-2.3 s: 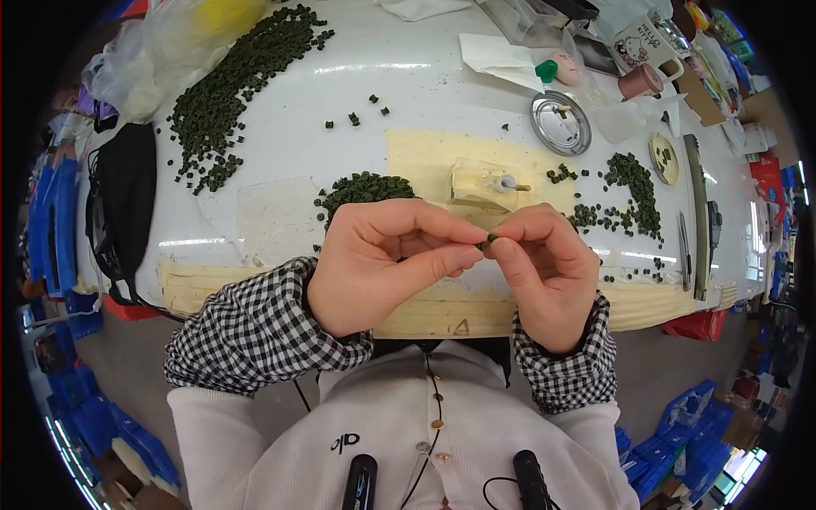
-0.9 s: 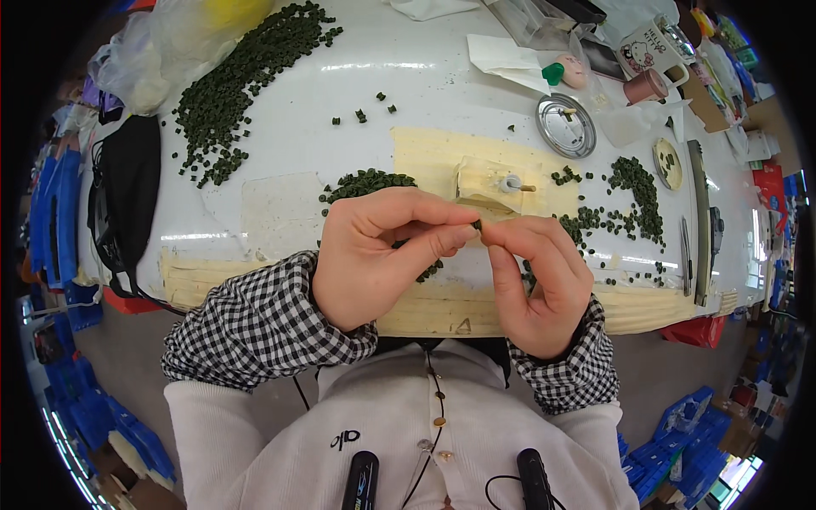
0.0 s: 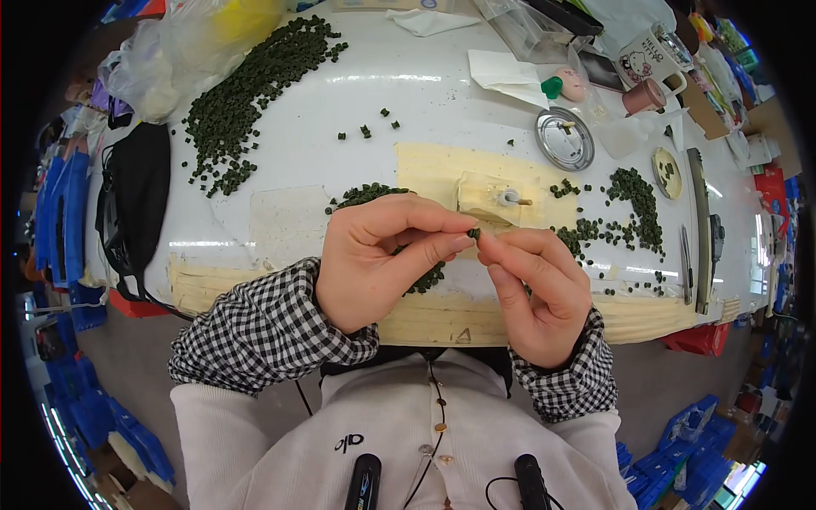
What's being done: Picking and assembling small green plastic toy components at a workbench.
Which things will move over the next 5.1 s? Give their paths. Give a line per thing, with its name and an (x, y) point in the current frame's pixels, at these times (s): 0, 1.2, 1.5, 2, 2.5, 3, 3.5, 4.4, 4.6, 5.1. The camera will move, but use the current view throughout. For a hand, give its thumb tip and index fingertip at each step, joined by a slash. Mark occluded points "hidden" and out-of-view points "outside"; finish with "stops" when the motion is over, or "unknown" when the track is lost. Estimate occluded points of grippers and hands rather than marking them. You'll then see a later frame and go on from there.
needle applicator with tan handle: (524, 201) (571, 207) (525, 237) (521, 238) (513, 184) stops
small green plastic part: (473, 233) (471, 229) (478, 235) (476, 235) (474, 230) (470, 221) (469, 225) (384, 123) (370, 107) (370, 107)
left hand: (451, 247)/(468, 228) (450, 246)/(463, 226) (456, 254)/(468, 229) (452, 254)/(464, 231) (452, 249)/(464, 224) (449, 244)/(461, 219) (448, 243)/(463, 225) (378, 134)/(385, 117) (403, 164)/(410, 152) (442, 254)/(440, 244)
right hand: (494, 267)/(482, 234) (573, 212)/(585, 204) (525, 232)/(533, 221) (538, 240)/(536, 226) (537, 198)/(541, 174) (491, 268)/(482, 228) (491, 267)/(480, 230) (550, 247)/(559, 243) (543, 250)/(550, 244) (526, 263)/(534, 258)

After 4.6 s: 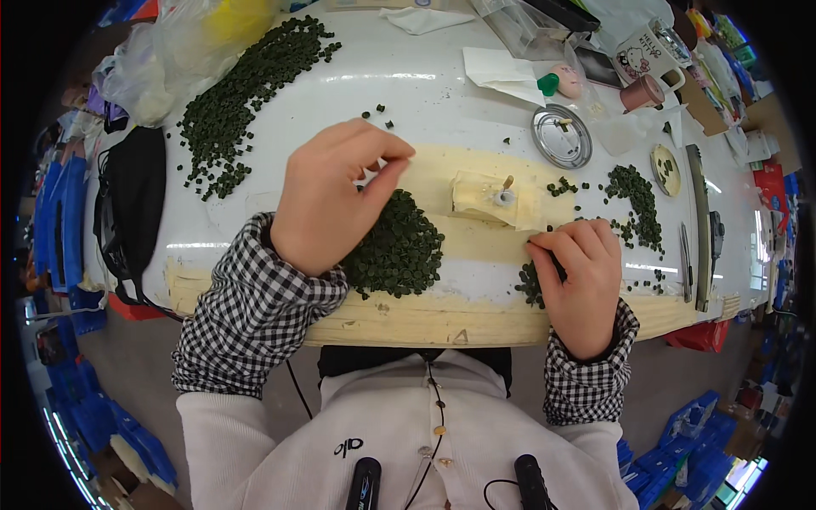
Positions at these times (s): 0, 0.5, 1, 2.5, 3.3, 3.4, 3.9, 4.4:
small green plastic part: hidden hidden hidden (473, 255) (471, 244) (467, 234) stops
left hand: (396, 164)/(403, 152) (438, 255)/(435, 245) (449, 222)/(468, 222) (458, 252)/(463, 245) (452, 245)/(455, 241) (446, 240)/(450, 232) (445, 250)/(459, 228) (439, 247)/(455, 231)
right hand: (540, 249)/(547, 243) (523, 263)/(530, 257) (498, 270)/(497, 244) (485, 269)/(486, 250) (485, 266)/(479, 233) (488, 263)/(484, 231) (485, 267)/(477, 236) (482, 270)/(472, 237)

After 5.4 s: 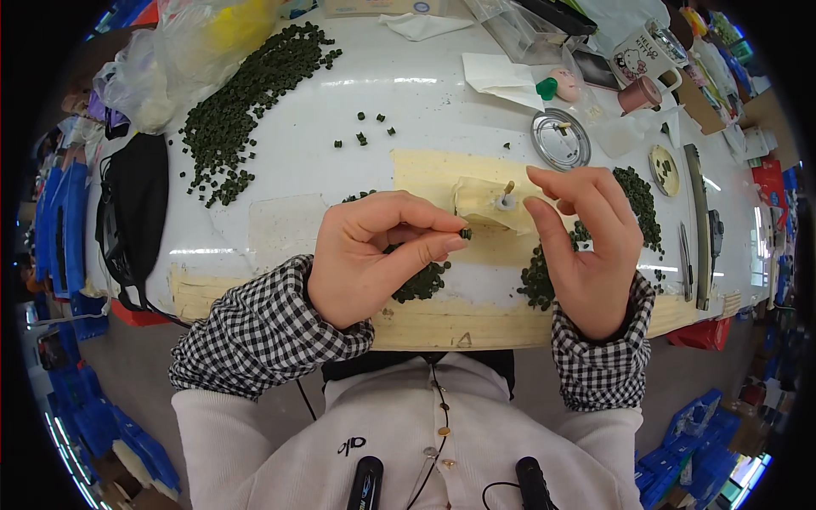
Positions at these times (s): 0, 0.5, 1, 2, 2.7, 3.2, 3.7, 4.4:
needle applicator with tan handle: (509, 187) (524, 225) (504, 237) (507, 189) stops
small green plastic part: (465, 233) (466, 237) (470, 244) (457, 228) (461, 238) (464, 239) (464, 239) (417, 168)
right hand: (530, 211)/(536, 181) (537, 213)/(548, 199) (518, 231)/(512, 214) (485, 267)/(469, 224) (502, 270)/(472, 232) (495, 270)/(473, 232) (492, 269)/(471, 233) (543, 246)/(545, 223)

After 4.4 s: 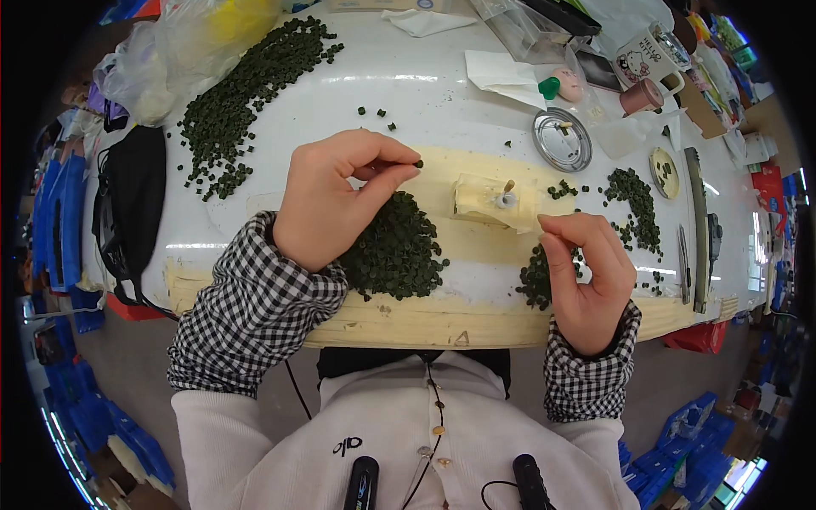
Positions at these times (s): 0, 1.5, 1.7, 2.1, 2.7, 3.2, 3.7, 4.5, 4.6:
small green plastic part: (418, 163) (368, 147) stops
small green plastic part: hidden (476, 250) (471, 250) (473, 247) (471, 238) (468, 228) (464, 228) (464, 233) (464, 237)
left hand: (403, 175)/(412, 158) (458, 256)/(474, 239) (457, 259)/(474, 236) (456, 256)/(467, 239) (454, 248)/(459, 237) (449, 232)/(458, 222) (444, 241)/(455, 217) (441, 244)/(457, 227) (442, 250)/(458, 230)
right hand: (544, 245)/(546, 222) (496, 268)/(496, 238) (495, 270)/(495, 235) (494, 262)/(491, 237) (493, 261)/(483, 232) (490, 261)/(482, 223) (482, 267)/(469, 226) (483, 269)/(471, 234) (487, 269)/(471, 234)

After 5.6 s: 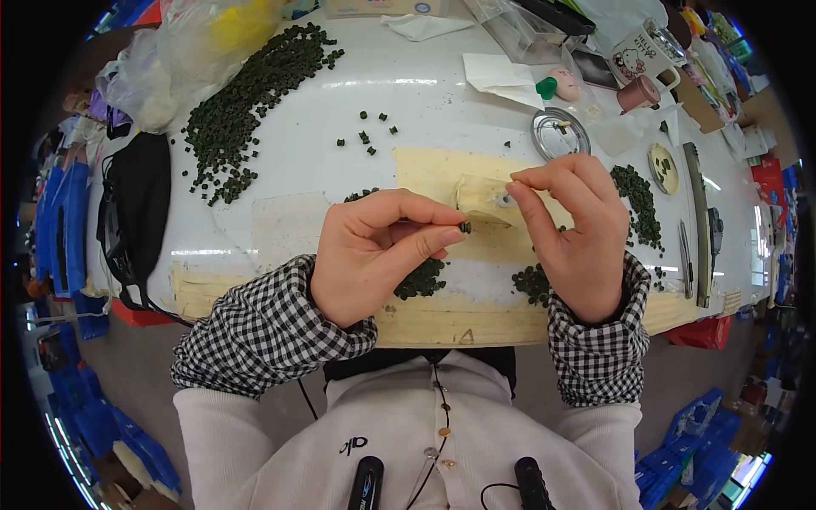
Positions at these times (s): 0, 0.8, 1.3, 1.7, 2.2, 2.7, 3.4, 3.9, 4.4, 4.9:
needle applicator with tan handle: (513, 182) (508, 226) (518, 185) stops
small green plastic part: (465, 227) (471, 236) (468, 229) (466, 225) (466, 236) (469, 237) (428, 175) (367, 147) stops
left hand: (446, 237)/(456, 223) (449, 245)/(462, 231) (448, 240)/(458, 226) (446, 238)/(458, 217) (443, 249)/(459, 232) (445, 247)/(460, 232) (412, 186)/(417, 173) (428, 228)/(429, 215) (451, 290)/(452, 277) (456, 261)/(466, 244)
right hand: (530, 191)/(541, 176) (516, 222)/(519, 212) (534, 192)/(543, 174) (493, 266)/(483, 225) (493, 270)/(475, 235) (493, 271)/(478, 236) (551, 243)/(554, 228) (546, 251)/(553, 243) (528, 264)/(535, 259) (499, 259)/(497, 241)

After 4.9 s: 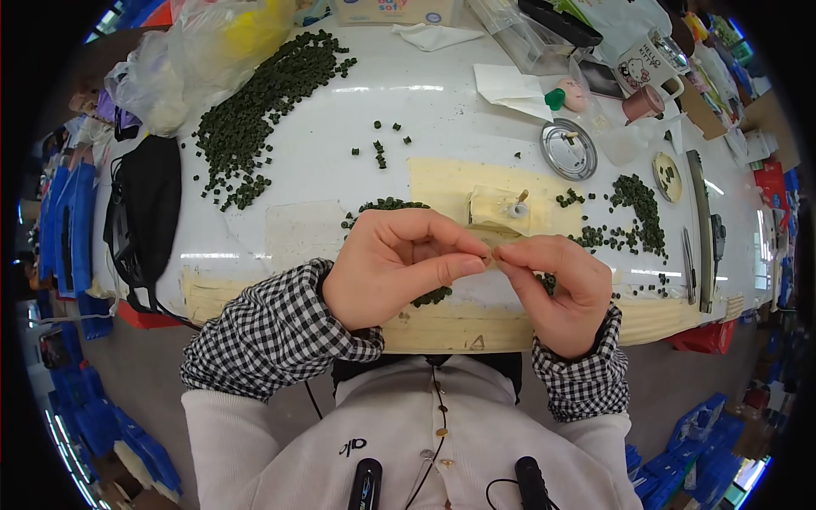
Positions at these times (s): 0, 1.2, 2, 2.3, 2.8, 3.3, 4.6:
small green plastic part: (488, 261) (478, 249) (483, 244) (479, 244) stops
left hand: (468, 269)/(478, 252) (464, 260)/(474, 238) (458, 265)/(471, 245) (454, 261)/(469, 243) (458, 252)/(466, 231) (445, 248)/(462, 235) (451, 257)/(466, 240)
right hand: (509, 266)/(507, 250) (497, 267)/(494, 246) (499, 266)/(488, 244) stops

